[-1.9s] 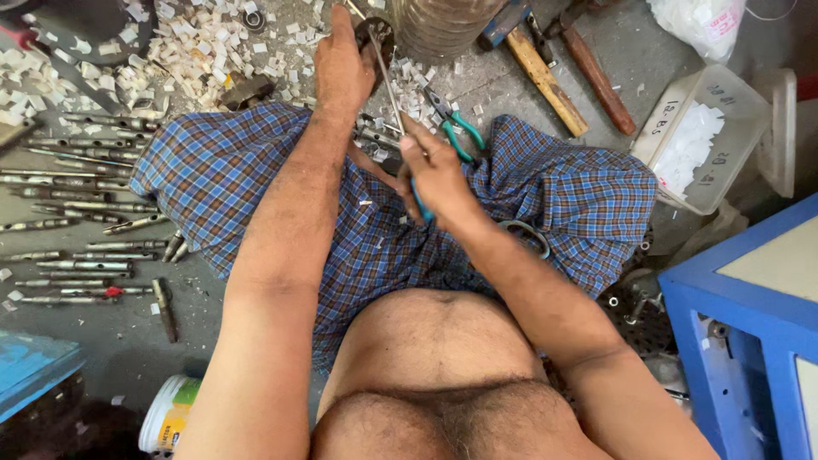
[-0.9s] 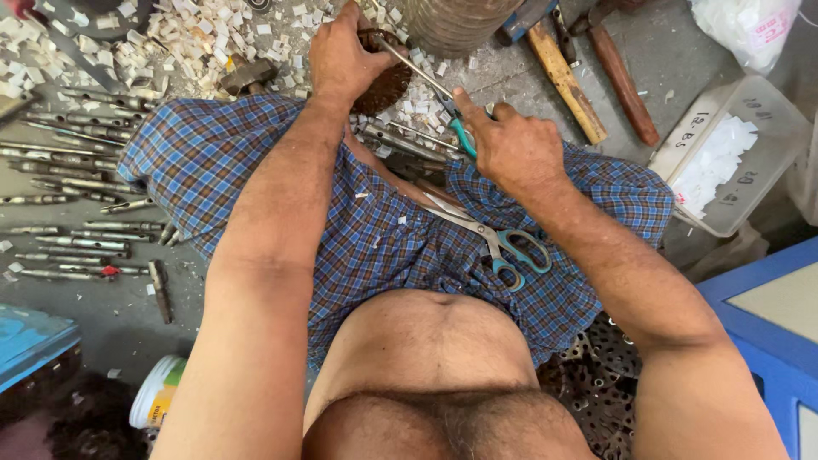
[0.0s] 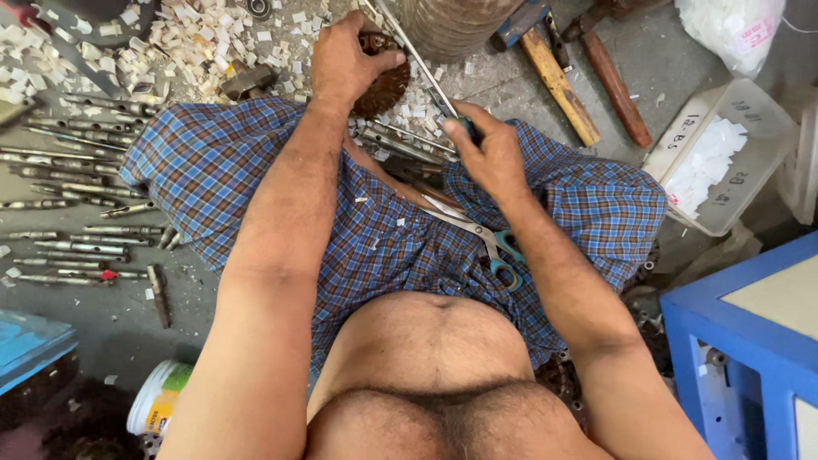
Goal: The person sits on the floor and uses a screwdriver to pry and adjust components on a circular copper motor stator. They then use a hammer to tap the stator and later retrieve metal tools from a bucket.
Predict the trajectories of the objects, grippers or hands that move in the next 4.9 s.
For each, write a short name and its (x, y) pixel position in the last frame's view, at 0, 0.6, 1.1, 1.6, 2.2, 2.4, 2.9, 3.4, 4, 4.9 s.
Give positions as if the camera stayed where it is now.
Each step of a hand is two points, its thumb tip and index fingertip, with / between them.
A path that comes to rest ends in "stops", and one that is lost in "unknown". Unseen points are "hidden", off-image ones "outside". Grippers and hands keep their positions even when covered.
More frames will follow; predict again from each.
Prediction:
round rusty motor stator: (385, 77) (370, 37) (370, 37) (376, 40) (372, 38) (375, 40) (370, 34) (376, 42) (370, 52) (367, 46)
long blue-handled screwdriver: (435, 86) (389, 19) (390, 14) (419, 93) (417, 124) (418, 129) (398, 112) (420, 118) (431, 97) (421, 118)
left hand: (398, 59)/(371, 30) (369, 49)/(363, 26) (372, 45)/(367, 23) (375, 46)/(357, 19) (371, 45)/(353, 20) (372, 48)/(354, 21) (365, 48)/(345, 14) (372, 47)/(343, 9) (377, 47)/(354, 23) (369, 44)/(349, 20)
right hand: (445, 123)/(451, 101) (375, 44)/(393, 36) (385, 50)/(401, 53) (419, 127)/(438, 121) (424, 160)/(424, 131) (427, 153)/(421, 126) (400, 150)/(407, 107) (424, 141)/(421, 108) (441, 128)/(436, 94) (426, 149)/(424, 147)

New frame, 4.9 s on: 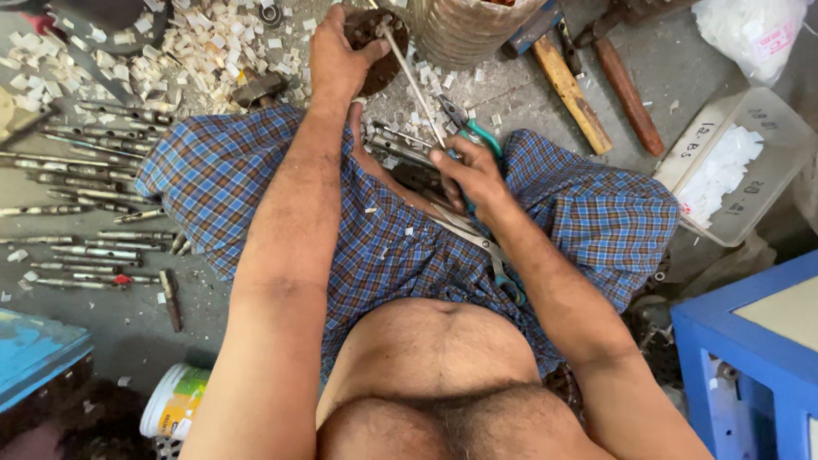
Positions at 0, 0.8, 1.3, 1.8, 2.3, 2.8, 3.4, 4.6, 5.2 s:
long blue-handled screwdriver: (432, 124) (399, 12) (418, 37) (441, 126) (423, 128) (419, 132) (424, 133) (461, 110) (449, 73)
left hand: (380, 50)/(360, 27) (380, 50)/(373, 31) (376, 50)/(365, 12) (354, 51)/(357, 14) (376, 48)/(357, 16) (372, 50)/(358, 25) (376, 51)/(359, 25) (386, 55)/(366, 26) (383, 43)/(371, 10)
right hand: (436, 155)/(434, 153) (386, 47)/(406, 45) (409, 79)/(426, 72) (450, 157)/(454, 132) (443, 158)/(434, 139) (446, 155)/(429, 144) (453, 147)/(425, 142) (473, 131)/(469, 105) (426, 114)/(439, 105)

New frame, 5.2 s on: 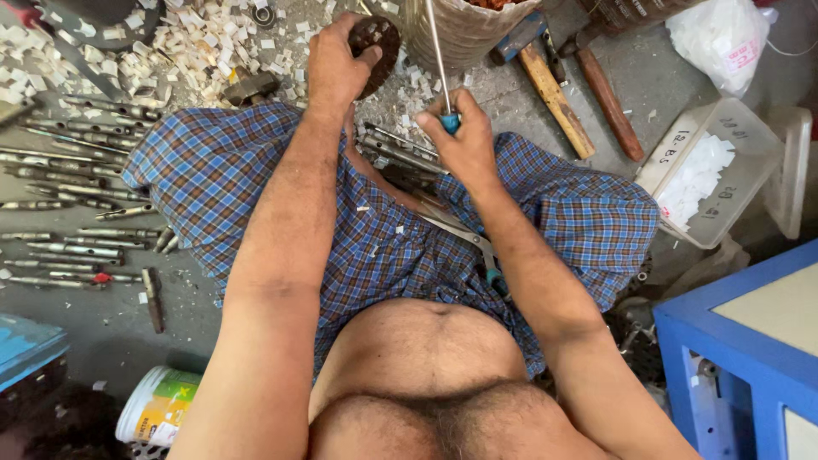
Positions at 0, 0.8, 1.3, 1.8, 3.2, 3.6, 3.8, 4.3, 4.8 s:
round rusty motor stator: (377, 52) (375, 48) (378, 55) (380, 53) (370, 55) (368, 58) (381, 73) (388, 93) (387, 89)
long blue-handled screwdriver: (442, 77) (415, 38) (416, 130) (417, 132) (389, 128) (399, 121) (427, 119) (444, 95) (440, 115)
left hand: (379, 48)/(368, 16) (374, 61)/(365, 32) (378, 50)/(366, 34) (376, 51)/(365, 34) (362, 48)/(337, 20) (368, 43)/(342, 25) (387, 51)/(357, 34) (398, 74)/(370, 50) (403, 72)/(370, 50)
right hand: (420, 115)/(433, 107) (392, 69)/(404, 68) (426, 166)/(427, 137) (433, 159)/(424, 138) (393, 149)/(392, 114) (402, 158)/(408, 117) (428, 149)/(435, 116) (479, 133)/(454, 91) (455, 144)/(446, 118)

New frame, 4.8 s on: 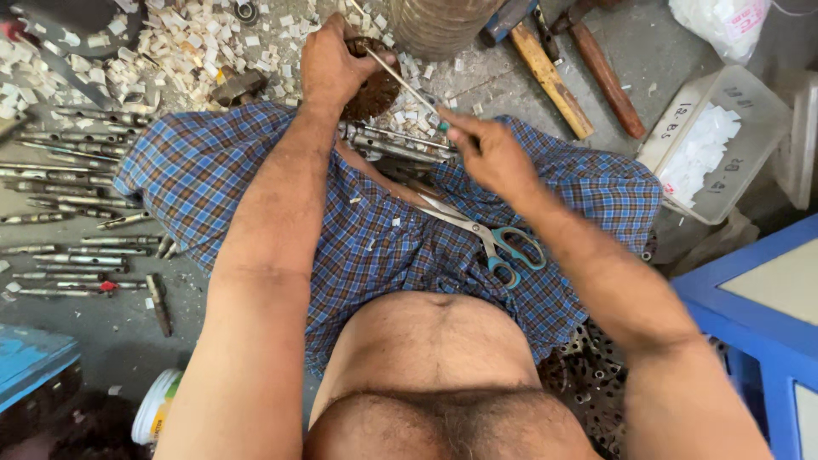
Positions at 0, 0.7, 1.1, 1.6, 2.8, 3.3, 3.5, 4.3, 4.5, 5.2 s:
round rusty motor stator: (373, 80) (371, 82) (372, 81) (374, 80) (374, 74) (372, 68) (367, 56) (379, 49) (381, 49) (384, 45)
long blue-handled screwdriver: (428, 105) (428, 107) (438, 101) (409, 47) (403, 37) (458, 60) (462, 77) (417, 131) stops
left hand: (388, 62)/(353, 41) (379, 67)/(358, 35) (383, 67)/(358, 40) (387, 69)/(353, 28) (386, 65)/(359, 32) (385, 56)/(359, 17) (380, 46)/(364, 25) (374, 50)/(360, 21) (375, 54)/(359, 17) (376, 45)/(362, 14)
right hand: (445, 134)/(435, 107) (448, 143)/(446, 114) (463, 132)/(454, 109) (427, 58)/(443, 44) (437, 56)/(441, 32) (489, 85)/(482, 56) (484, 109)/(482, 79) (427, 149)/(418, 119) (416, 156)/(415, 120) (412, 148)/(408, 115)

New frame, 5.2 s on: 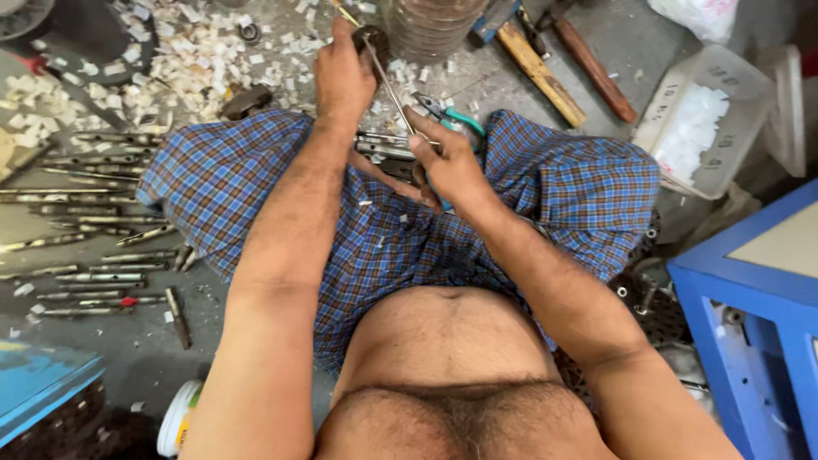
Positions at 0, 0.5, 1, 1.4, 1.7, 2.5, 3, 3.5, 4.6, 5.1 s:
round rusty motor stator: (372, 51) (365, 51) (365, 51) (365, 64) (374, 80) (372, 86) (372, 85) (375, 86) (350, 81) (358, 44)
long blue-handled screwdriver: (408, 125) (401, 126) (407, 126) (408, 128) (438, 94) (446, 91) (450, 87) (438, 111) (413, 111) (413, 76)
left hand: (364, 52)/(348, 24) (362, 55)/(343, 27) (360, 63)/(345, 34) (369, 51)/(349, 28) (381, 59)/(359, 39) (389, 71)/(356, 42) (388, 67)/(360, 39) (385, 65)/(364, 43) (358, 45)/(325, 10) (370, 19)/outside
right hand: (406, 144)/(399, 113) (400, 145)/(399, 111) (403, 140)/(408, 94) (409, 153)/(413, 114) (453, 128)/(450, 98) (463, 117)/(454, 96) (467, 114)/(460, 93) (450, 141)/(447, 117) (431, 130)/(426, 99) (421, 96)/(415, 66)

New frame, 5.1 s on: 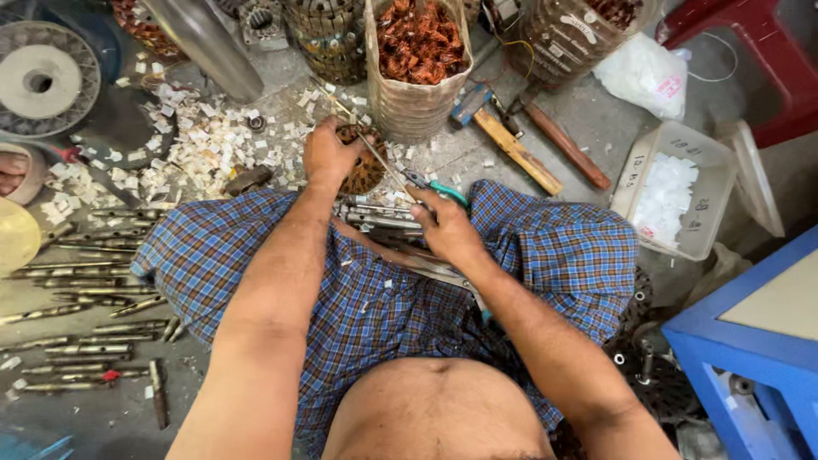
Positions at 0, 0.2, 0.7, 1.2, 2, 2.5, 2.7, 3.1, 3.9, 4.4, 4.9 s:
long blue-handled screwdriver: (405, 190) (406, 184) (405, 190) (393, 193) (372, 111) (374, 107) (370, 111) (376, 115) (372, 128) (368, 134) (362, 149)
left hand: (371, 142)/(344, 123) (374, 147)/(349, 131) (376, 148)/(350, 131) (373, 142)/(349, 127) (366, 160)/(361, 138) (371, 162)/(364, 142) (371, 162)/(359, 149) (370, 166)/(361, 139) (356, 147)/(354, 145) (349, 150)/(351, 142) (353, 150)/(340, 134)
right hand: (412, 207)/(407, 183) (421, 217)/(415, 191) (414, 214)/(411, 189) (409, 227)/(405, 202) (367, 154)/(383, 141) (375, 152)/(384, 145) (373, 154)/(385, 142) (372, 164)/(383, 147) (368, 181)/(376, 161) (361, 187)/(371, 166) (360, 195)/(368, 177)

